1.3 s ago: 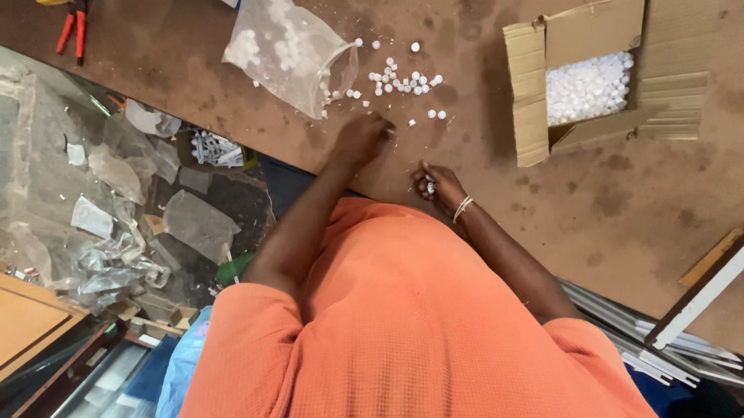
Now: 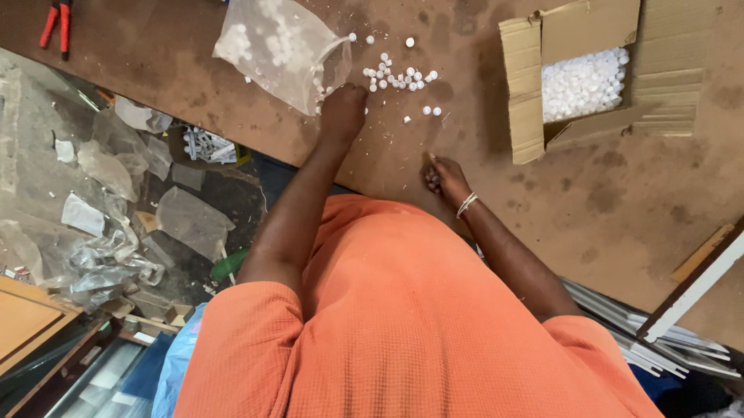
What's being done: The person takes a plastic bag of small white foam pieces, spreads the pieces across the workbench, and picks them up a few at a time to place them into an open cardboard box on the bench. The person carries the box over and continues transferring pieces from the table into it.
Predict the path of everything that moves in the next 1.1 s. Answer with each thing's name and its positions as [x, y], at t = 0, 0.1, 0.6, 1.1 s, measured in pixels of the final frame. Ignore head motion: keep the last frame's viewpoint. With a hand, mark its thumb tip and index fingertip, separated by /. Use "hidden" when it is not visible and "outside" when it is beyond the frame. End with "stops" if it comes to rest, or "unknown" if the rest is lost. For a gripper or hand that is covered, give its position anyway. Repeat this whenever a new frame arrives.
left hand: [366, 96]/[369, 93] [381, 103]/[384, 100] [370, 111]/[373, 105] [408, 129]/[410, 114]
right hand: [428, 148]/[428, 168] [424, 149]/[421, 169] [414, 158]/[413, 177] [417, 156]/[417, 179]

